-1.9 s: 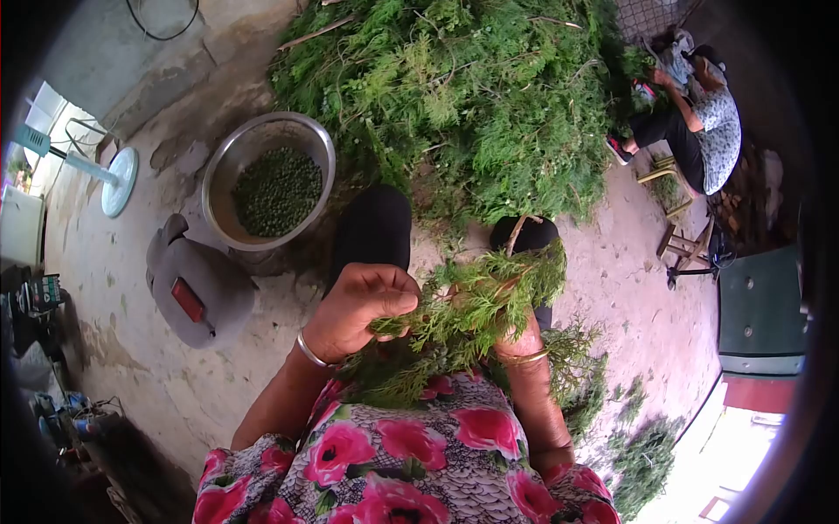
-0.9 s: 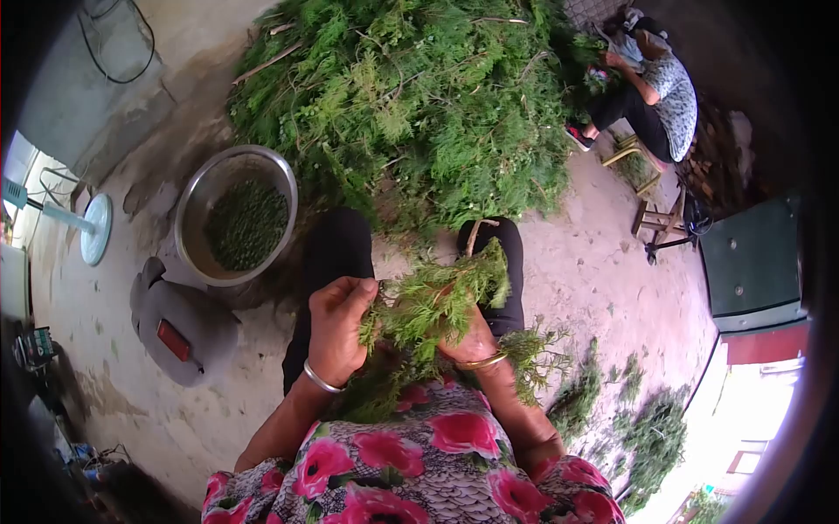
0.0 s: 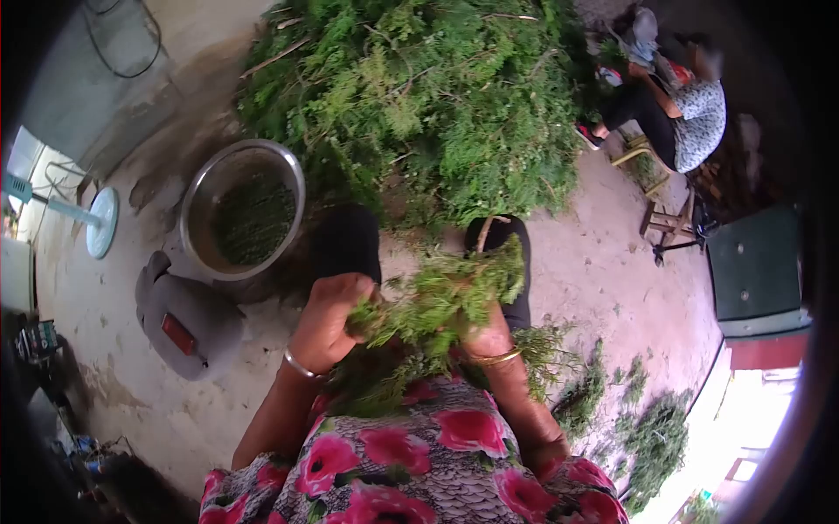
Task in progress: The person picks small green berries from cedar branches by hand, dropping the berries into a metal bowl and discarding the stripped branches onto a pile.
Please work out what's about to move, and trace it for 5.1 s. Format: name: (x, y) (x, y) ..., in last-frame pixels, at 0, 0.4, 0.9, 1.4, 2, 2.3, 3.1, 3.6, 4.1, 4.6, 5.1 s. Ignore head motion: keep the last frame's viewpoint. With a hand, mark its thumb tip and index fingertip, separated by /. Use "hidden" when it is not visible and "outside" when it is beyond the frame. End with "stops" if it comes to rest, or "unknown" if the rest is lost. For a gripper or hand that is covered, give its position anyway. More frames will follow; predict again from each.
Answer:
green cedar branch with berries: (435, 317) (447, 311) (453, 299) (453, 301) (447, 306) (469, 313) (469, 293) (457, 281) (430, 287) (421, 295) (444, 250)
left hand: (368, 287)/(374, 294) (390, 303)/(382, 310) (373, 287)/(371, 290) (398, 301)/(394, 295) (407, 311)/(406, 314) (330, 290)/(343, 287) (331, 271)/(336, 257) (391, 352)/(398, 322) (367, 325)/(385, 303) (366, 316)/(379, 284) (411, 256)/(408, 243)
right hand: (437, 308)/(436, 286) (434, 308)/(424, 293) (459, 291)/(455, 276) (458, 285)/(449, 272) (463, 279)/(460, 266) (514, 261)/(496, 251) (501, 241)/(498, 248) (458, 247)/(456, 251) (424, 293)/(415, 270) (414, 318)/(426, 318) (432, 277)/(455, 285)

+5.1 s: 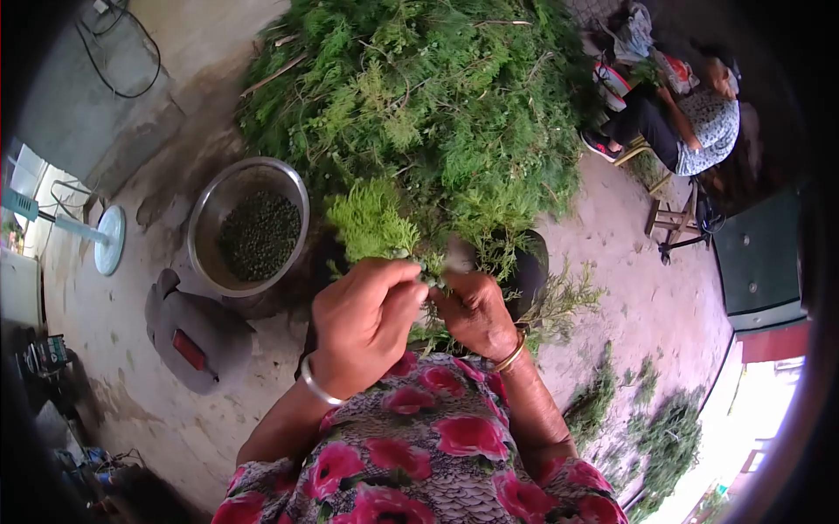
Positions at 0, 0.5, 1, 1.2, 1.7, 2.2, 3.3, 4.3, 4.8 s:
green cedar branch with berries: (439, 269) (439, 279) (441, 275) (440, 277) (437, 280) (431, 283) stops
left hand: (405, 278)/(401, 266) (419, 293)/(399, 258) (424, 305)/(406, 263) (430, 305)/(407, 266) (390, 279)/(387, 271) (410, 299)/(402, 276) (394, 287)/(390, 289) (393, 304)/(389, 295) (361, 286)/(362, 286)
right hand: (431, 294)/(453, 300) (428, 305)/(446, 314) (440, 312)/(447, 317) (436, 319)/(443, 324) (426, 321)/(425, 331) (422, 315)/(437, 327) (420, 317)/(433, 325) (415, 325)/(421, 325) (428, 317)/(424, 310)

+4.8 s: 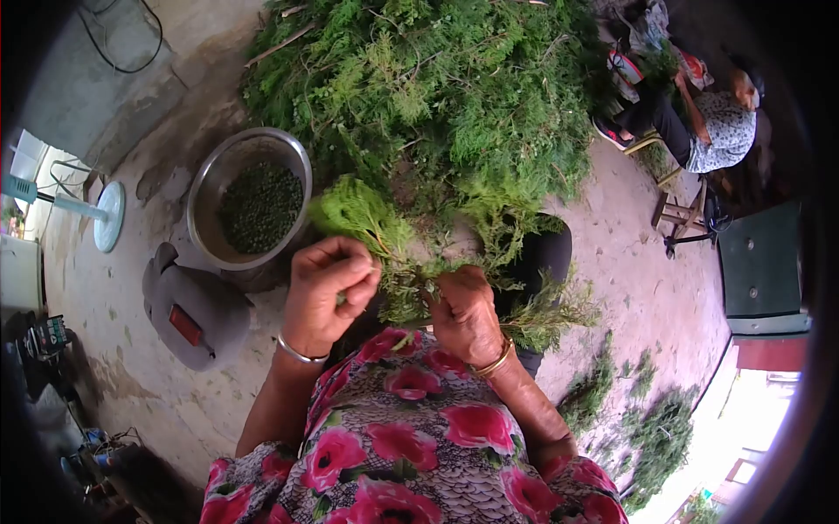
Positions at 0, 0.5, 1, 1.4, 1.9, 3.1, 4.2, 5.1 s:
green cedar branch with berries: (439, 266) (442, 269) (442, 264) (437, 259) (441, 263) (436, 264) (433, 267) (459, 267)
left hand: (365, 261)/(367, 261) (411, 279)/(411, 263) (348, 247)/(366, 242) (422, 295)/(428, 272) (419, 290)/(415, 284) (412, 278)/(403, 271) (201, 164)/(199, 150) (400, 298)/(394, 293)
right hand: (436, 296)/(431, 289) (429, 307)/(419, 275) (439, 295)/(430, 277) (435, 290)/(428, 281) (436, 294)/(424, 281) (431, 294)/(442, 297) (440, 294)/(447, 298) (419, 326)/(415, 296)

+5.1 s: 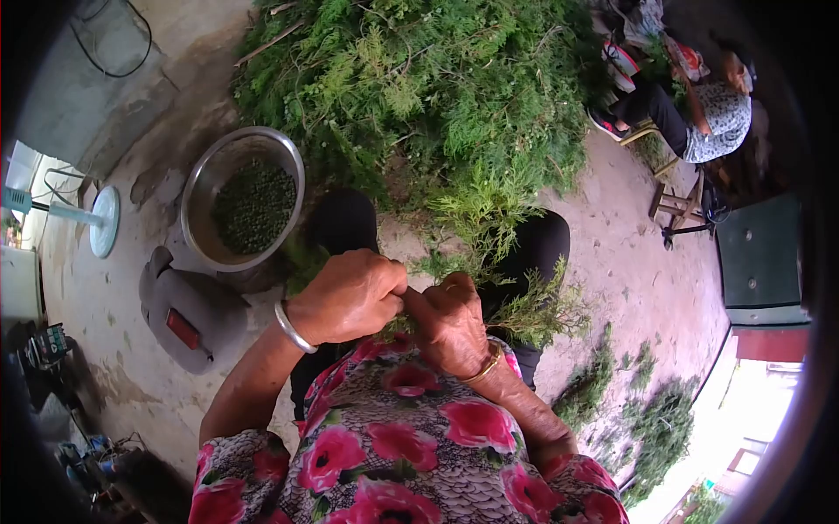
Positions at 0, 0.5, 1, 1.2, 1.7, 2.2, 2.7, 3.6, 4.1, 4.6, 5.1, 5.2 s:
green cedar branch with berries: (452, 266) (433, 267) (431, 271) (433, 272) (435, 272) (442, 238) (466, 228) (473, 233) (460, 232) (462, 232) (453, 233) (452, 233)
left hand: (393, 300)/(387, 294) (355, 254)/(354, 253) (382, 273)/(386, 263) (384, 293)/(382, 287) (395, 291)/(387, 283) (180, 189)/(173, 183) (385, 261)/(357, 225) (260, 202)/(281, 201) (407, 249)/(401, 213) (415, 248)/(405, 236) (428, 255)/(399, 233) (427, 258)/(398, 235)
right hand: (413, 326)/(408, 296) (427, 308)/(418, 278) (419, 308)/(407, 284) (419, 317)/(402, 291) (423, 311)/(414, 295) (454, 269)/(457, 267) (474, 260)/(480, 250) (463, 281)/(468, 262) (447, 274)/(452, 251) (442, 271)/(449, 238) (435, 279)/(437, 250) (436, 281)/(437, 252)

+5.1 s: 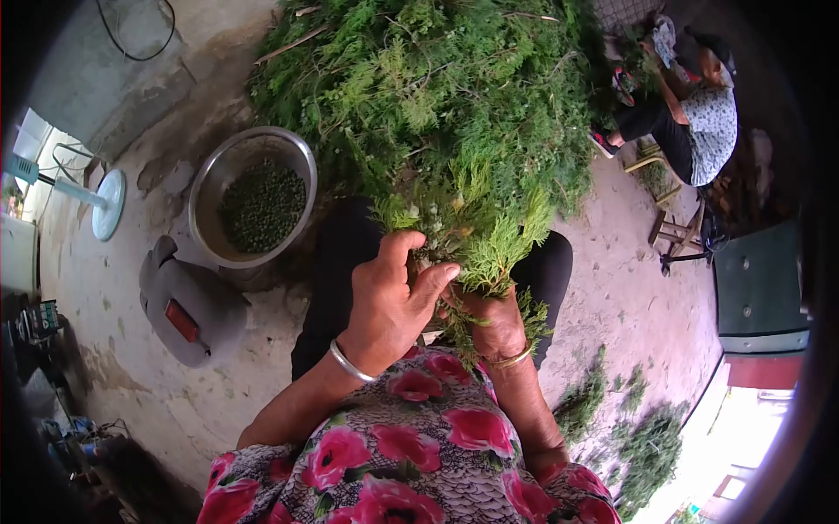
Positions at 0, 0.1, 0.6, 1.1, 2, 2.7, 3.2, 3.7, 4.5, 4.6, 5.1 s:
green cedar branch with berries: (472, 246) (470, 246) (474, 248) (468, 251) (464, 263) (456, 267) (498, 259) (493, 250) (487, 258) stops
left hand: (448, 265)/(424, 243) (448, 268)/(423, 244) (463, 279)/(439, 243) (441, 262)/(419, 239) (400, 263)/(406, 255) (392, 275)/(388, 270) (201, 179)/(186, 150) (434, 232)/(421, 220) (383, 233)/(379, 225) (442, 260)/(424, 244) (456, 251)/(438, 242)
right hand: (450, 289)/(454, 262) (450, 291)/(453, 264) (457, 282)/(466, 252) (445, 280)/(453, 255) (443, 294)/(452, 279) (445, 301)/(449, 279) (496, 297)/(505, 279) (465, 294)/(474, 271) (473, 290)/(481, 277) (470, 288)/(479, 274) (462, 295)/(473, 272)

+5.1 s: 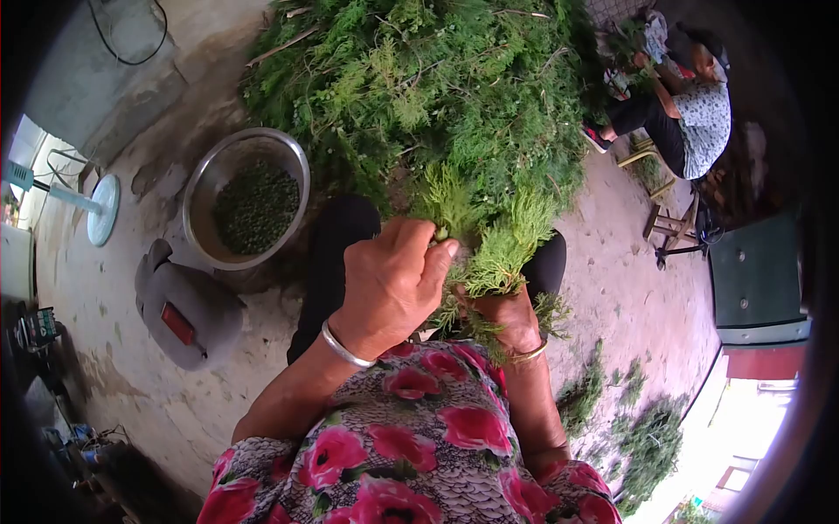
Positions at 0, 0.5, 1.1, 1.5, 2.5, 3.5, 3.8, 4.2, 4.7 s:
green cedar branch with berries: (482, 252) (472, 263) (479, 270) (480, 270) (470, 260) (453, 267) (489, 284) (466, 282) (457, 286)
left hand: (448, 245)/(429, 236) (414, 229)/(409, 239) (324, 211)/(344, 222) (417, 316)/(406, 308) (433, 281)/(403, 252) (350, 242)/(348, 225) (197, 165)/(189, 146) (360, 281)/(370, 259) (408, 325)/(421, 290)
right hand: (456, 290)/(466, 267) (472, 298)/(482, 265) (477, 310)/(484, 277) (470, 305)/(479, 279) (457, 302)/(462, 277) (459, 309)/(469, 281) (492, 304)/(493, 288) (457, 322)/(468, 300) (450, 316)/(458, 298)

